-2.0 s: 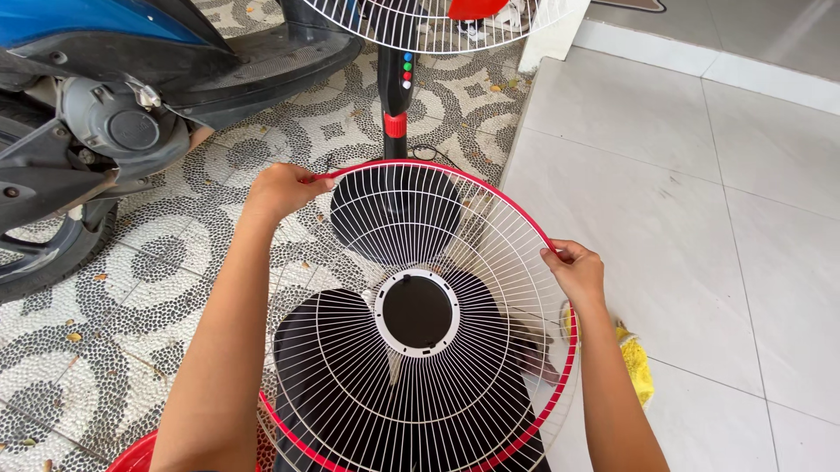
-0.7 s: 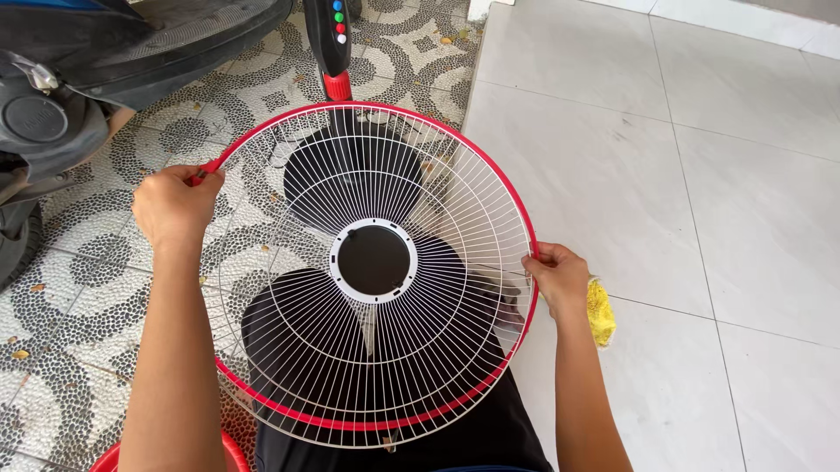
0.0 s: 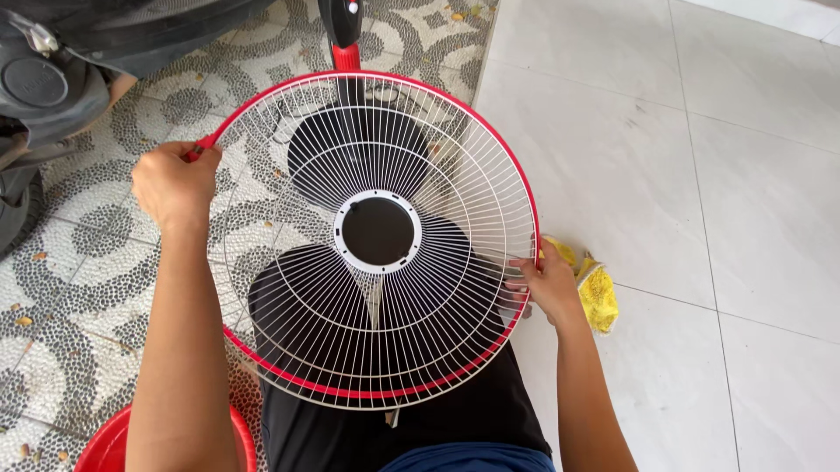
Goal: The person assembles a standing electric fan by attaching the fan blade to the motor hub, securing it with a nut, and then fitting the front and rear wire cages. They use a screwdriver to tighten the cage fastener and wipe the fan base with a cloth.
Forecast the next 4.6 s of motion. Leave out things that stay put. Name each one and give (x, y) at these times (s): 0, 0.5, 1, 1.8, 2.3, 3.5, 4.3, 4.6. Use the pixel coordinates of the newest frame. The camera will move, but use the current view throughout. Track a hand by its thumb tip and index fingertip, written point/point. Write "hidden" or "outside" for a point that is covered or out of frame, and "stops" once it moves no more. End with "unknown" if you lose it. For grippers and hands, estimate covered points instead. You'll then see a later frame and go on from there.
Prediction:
white wire front fan cage with red rim: (375, 236) (368, 233) (367, 216) (379, 204) (390, 184) (361, 195) (377, 201) (378, 202)
left hand: (216, 152)/(196, 152) (196, 156)/(175, 158) (186, 167)/(163, 168) (207, 222)/(198, 226) (236, 256)/(242, 237) (236, 282)/(239, 269) (395, 316)/(367, 273) (430, 322)/(437, 310)
right hand: (524, 263)/(531, 238) (518, 264)/(523, 244) (509, 271)/(520, 247) (526, 236)/(531, 203) (549, 192)/(554, 154) (506, 241)/(510, 230) (525, 217)/(533, 209) (525, 216)/(534, 208)

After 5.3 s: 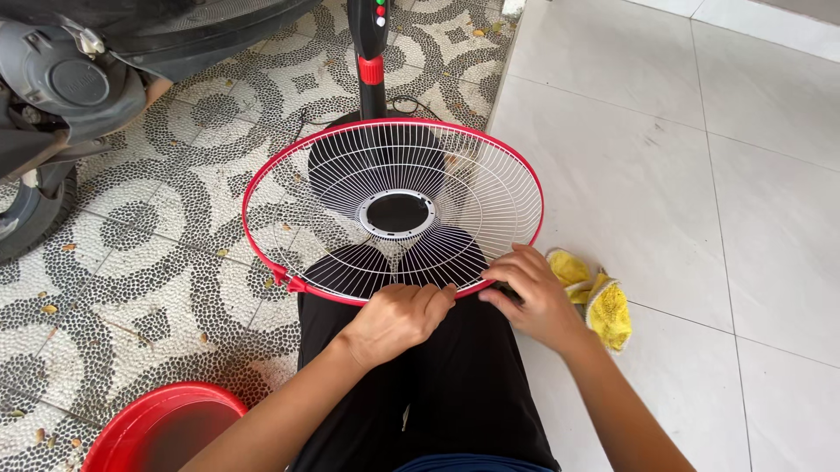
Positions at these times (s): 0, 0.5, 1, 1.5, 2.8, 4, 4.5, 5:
white wire front fan cage with red rim: (395, 212) (394, 213) (394, 208) (404, 226) outside outside outside outside
left hand: (440, 303)/(444, 290) (446, 311)/(437, 306) (431, 324)/(416, 315) (427, 309)/(410, 301) outside outside outside outside
right hand: (482, 299)/(488, 276) (480, 295)/(488, 284) (487, 302)/(497, 294) (514, 281)/(533, 254) (629, 18)/(615, 13) outside outside outside

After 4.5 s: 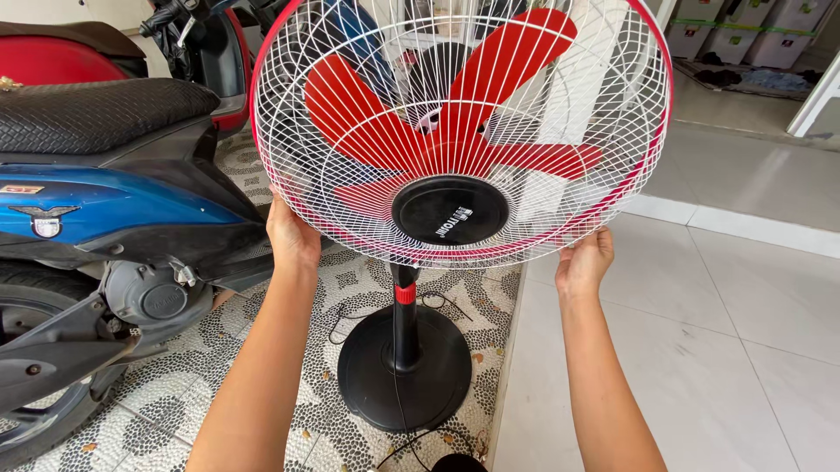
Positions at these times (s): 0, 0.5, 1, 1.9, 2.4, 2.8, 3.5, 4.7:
white wire front fan cage with red rim: (455, 142) (446, 141) (448, 152) (432, 142) (435, 138) (438, 138) (457, 132) (443, 136)
right hand: (590, 218)/(587, 220) (597, 224)/(586, 219) (600, 222)/(594, 217) (599, 219)/(587, 214) (597, 219)/(590, 202) (598, 216)/(593, 199) (640, 207)/(625, 180) (630, 39)/(636, 35)

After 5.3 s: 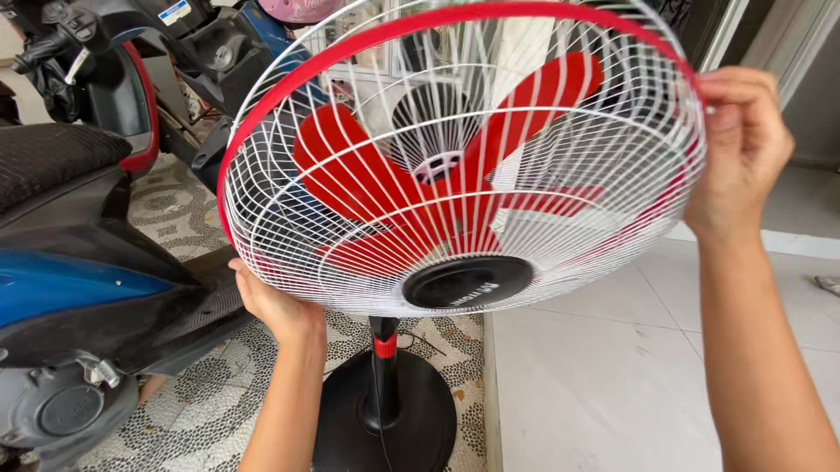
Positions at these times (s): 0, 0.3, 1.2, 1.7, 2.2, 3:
black standing fan with red blades: (383, 325) (415, 344) (435, 342) (437, 345) (439, 346) (420, 353)
left hand: (234, 264)/(260, 248) (226, 267)/(252, 242) (215, 271)/(241, 250) (206, 274)/(228, 249) (211, 273)/(238, 252) (223, 247)/(243, 227)
right hand: (712, 97)/(698, 94) (681, 117)/(675, 90) (671, 89)/(661, 78) (653, 82)/(646, 54) (652, 66)/(640, 62) (651, 61)/(649, 64)

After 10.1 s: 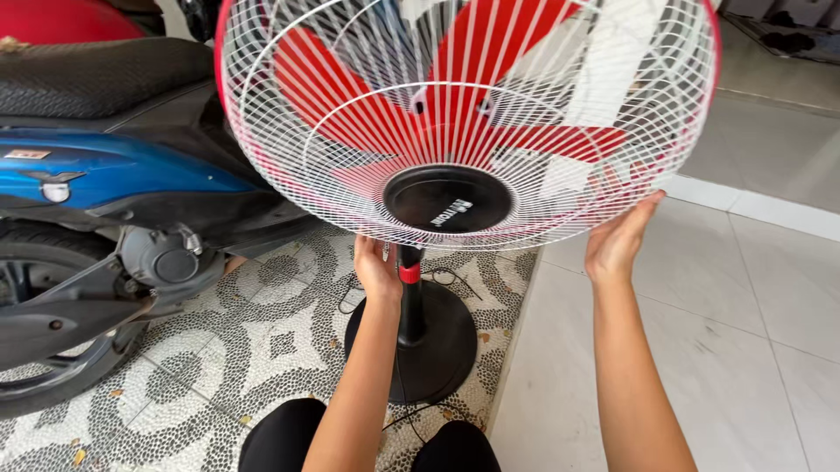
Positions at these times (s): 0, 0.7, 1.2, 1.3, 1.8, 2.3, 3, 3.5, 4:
white wire front fan cage with red rim: (459, 118) (509, 119) (523, 115) (532, 112) (549, 91) (534, 105) (523, 131) (507, 133) (508, 119)
black standing fan with red blades: (409, 256) (401, 262) (403, 264) (405, 266) (400, 204) (389, 199) (380, 211) (378, 218) (364, 223)
left hand: (365, 238)/(366, 224) (321, 214)/(323, 201) (348, 236)/(347, 230) (353, 238)/(350, 234) (391, 253)/(380, 250) (412, 255)/(399, 254) (409, 256)/(398, 255) (398, 251)/(387, 248) (387, 246)/(364, 233)
right hand: (661, 197)/(643, 169) (692, 184)/(678, 150) (697, 139)/(673, 129) (692, 135)/(664, 132) (622, 123)/(640, 113) (592, 99)/(616, 71) (482, 189)/(467, 131) (480, 146)/(460, 120) (447, 129)/(428, 104)

